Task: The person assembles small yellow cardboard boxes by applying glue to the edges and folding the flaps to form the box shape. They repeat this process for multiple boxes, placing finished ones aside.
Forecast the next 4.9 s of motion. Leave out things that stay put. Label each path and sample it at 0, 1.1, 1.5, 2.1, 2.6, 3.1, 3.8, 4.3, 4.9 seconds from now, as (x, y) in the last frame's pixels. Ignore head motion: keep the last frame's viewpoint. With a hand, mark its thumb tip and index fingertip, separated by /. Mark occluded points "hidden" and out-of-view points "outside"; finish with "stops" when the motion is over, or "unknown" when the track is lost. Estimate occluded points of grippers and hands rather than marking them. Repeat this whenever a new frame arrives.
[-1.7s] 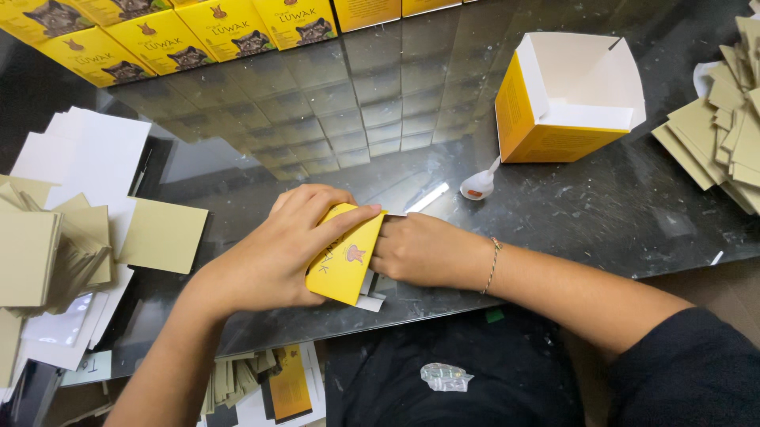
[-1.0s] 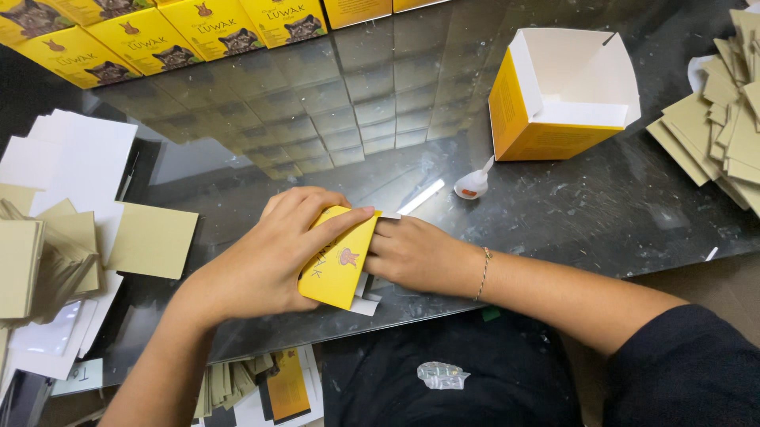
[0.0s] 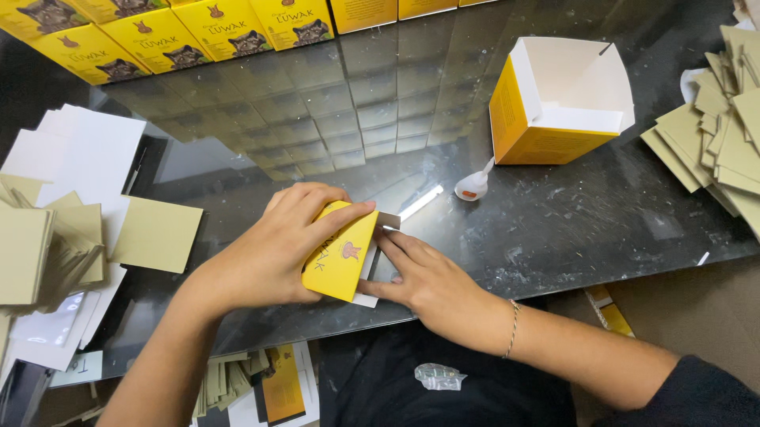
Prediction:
small yellow Luwak box: (341, 253) (338, 224) (340, 221) (340, 221) (340, 221) (342, 223) (340, 226) (344, 231) (349, 230)
beige cardboard square: hidden hidden outside (213, 260) (402, 343) (423, 244) (403, 259) (382, 254) (375, 272)
beige cardboard square: hidden hidden hidden (229, 268) (252, 289) stops
beige cardboard square: hidden hidden hidden (242, 276) (261, 296) stops
left hand: (342, 292)/(371, 210) (336, 274)/(321, 169) (78, 231)/outside (278, 292)/(200, 214) (424, 369)/(452, 332) (338, 282)/(344, 173) (329, 277)/(348, 176) (334, 284)/(355, 182) (340, 280)/(354, 180)
right hand: (394, 285)/(354, 282) (423, 262)/(425, 265) (489, 257)/(483, 259) (453, 283)/(445, 286) (444, 334)/(430, 318) (448, 252)/(435, 240) (413, 230)/(406, 233) (401, 218)/(405, 214) (405, 262)/(402, 226)

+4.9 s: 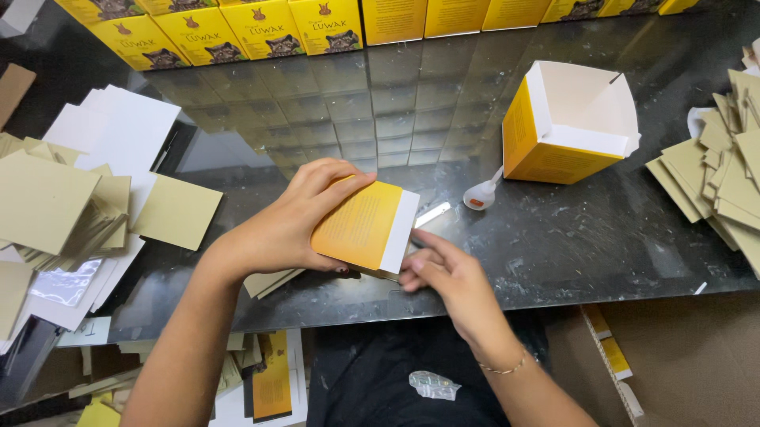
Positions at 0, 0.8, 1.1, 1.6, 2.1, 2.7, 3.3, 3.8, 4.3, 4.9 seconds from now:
small white glue bottle: (481, 195) (481, 195) (481, 195) (481, 195) (481, 195) (481, 195) (481, 197) (463, 263) (433, 272) (442, 240)
right hand: (413, 264)/(412, 231) (414, 270)/(398, 244) (408, 269)/(385, 245) (401, 269)/(384, 247) (395, 271)/(410, 272) (392, 274)/(392, 271) (468, 212)/(475, 187) (470, 269)/(464, 254) (438, 277)/(433, 265) (450, 242)/(446, 232)

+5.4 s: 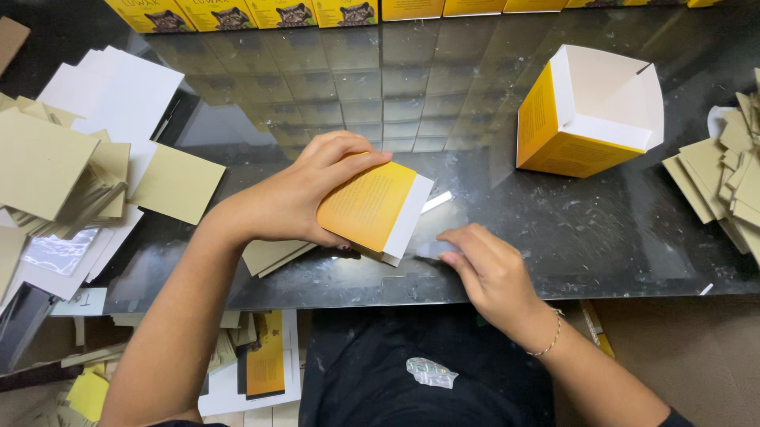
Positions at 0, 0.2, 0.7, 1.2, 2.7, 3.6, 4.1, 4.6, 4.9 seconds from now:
small yellow Luwak box: (372, 210) (372, 210) (372, 208) (380, 211) (382, 221) stops
small white glue bottle: (439, 249) (455, 213) (479, 231) (494, 185) stops
left hand: (358, 254)/(390, 161) (359, 254)/(389, 160) (357, 253)/(389, 159) (337, 253)/(395, 156) (343, 229)/(406, 175) (337, 227)/(408, 173) (338, 226)/(410, 170) (347, 232)/(406, 173) (340, 225)/(405, 174)
right hand: (446, 254)/(441, 243) (463, 215)/(459, 207) (478, 238)/(475, 223) (481, 196)/(478, 181) (391, 246)/(399, 250) (423, 232)/(425, 232) (418, 235)/(416, 236) (421, 237)/(422, 238) (440, 262)/(414, 254)

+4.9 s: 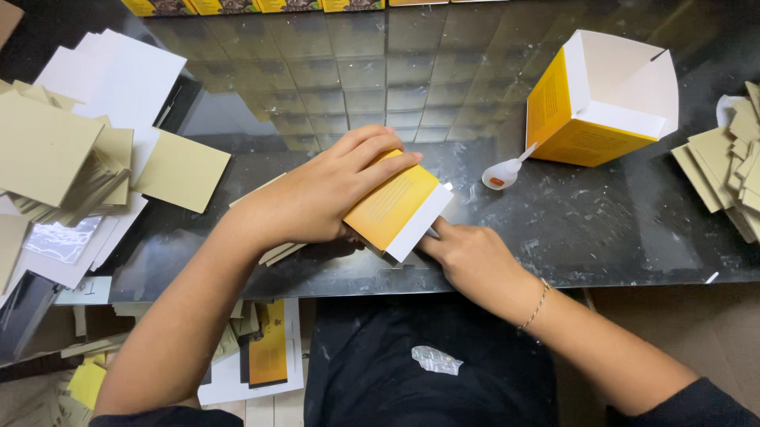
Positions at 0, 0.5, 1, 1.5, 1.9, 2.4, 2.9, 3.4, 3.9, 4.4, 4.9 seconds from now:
small yellow Luwak box: (393, 209) (394, 207) (388, 208) (384, 190) (382, 189) (382, 189) (390, 188) stops
beige cardboard square: (275, 237) (275, 237) (275, 237) (279, 220) (290, 232) (348, 308) (463, 230) (434, 236) (421, 228) (420, 223) (412, 218)
left hand: (350, 213)/(418, 160) (349, 209)/(418, 158) (371, 236)/(417, 146) (309, 269)/(269, 188) (309, 271)/(264, 181) (369, 355)/(333, 260) (396, 265)/(427, 147) (380, 255)/(433, 162) stops
right hand: (447, 251)/(421, 243) (434, 266)/(412, 259) (418, 242)/(416, 224) (423, 188)/(425, 207) (454, 222)/(437, 246) (415, 339)/(392, 292) (480, 235)/(470, 234) (445, 212)/(437, 205) (452, 235)/(455, 224) (475, 244)/(458, 220) (445, 252)/(422, 225)

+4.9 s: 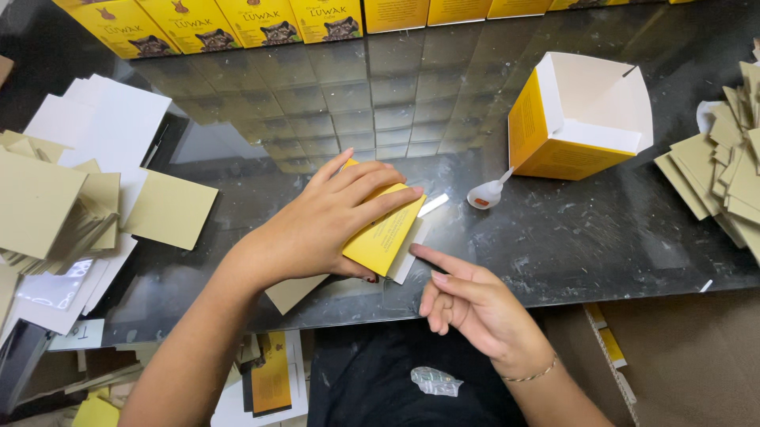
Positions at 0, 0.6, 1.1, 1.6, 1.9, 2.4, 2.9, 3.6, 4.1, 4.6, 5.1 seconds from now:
small white glue bottle: (486, 195) (486, 195) (486, 195) (486, 195) (486, 195) (490, 215) (455, 285) (443, 285) (448, 275) (461, 252) (464, 241)
right hand: (434, 279)/(411, 250) (419, 253)/(407, 242) (393, 254)/(381, 232) (419, 250)/(416, 244) (438, 248)/(424, 234) (474, 223)/(472, 207) (450, 292)/(448, 273) (444, 293)/(441, 276) (449, 282)/(445, 267) (461, 257)/(459, 244) (464, 248)/(465, 235)

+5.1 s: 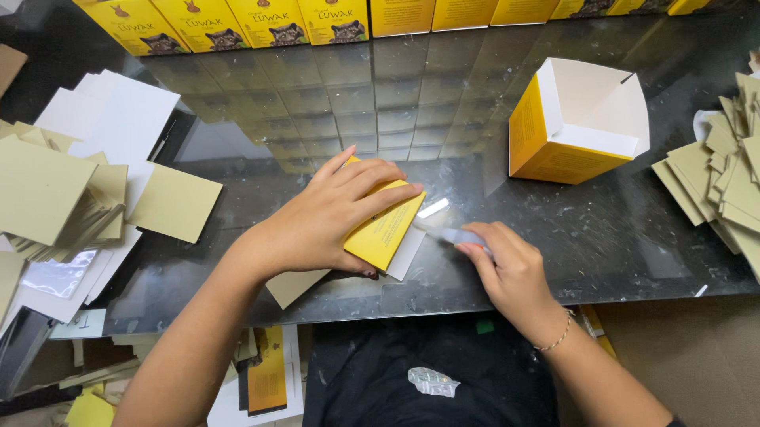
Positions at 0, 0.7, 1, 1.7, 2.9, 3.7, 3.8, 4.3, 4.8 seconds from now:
small white glue bottle: (464, 238) (479, 255) (497, 199) (482, 198) stops
left hand: (375, 275)/(417, 191) (376, 274)/(417, 190) (377, 274)/(418, 192) (359, 280)/(413, 197) (355, 291)/(418, 208) stops
right hand: (464, 245)/(465, 233) (474, 260)/(469, 248) (490, 211)/(492, 194) (417, 269)/(411, 260) (390, 253)/(394, 246) (417, 244)/(412, 246) (417, 243)/(412, 246) (409, 242)/(413, 243) (449, 277)/(390, 261)

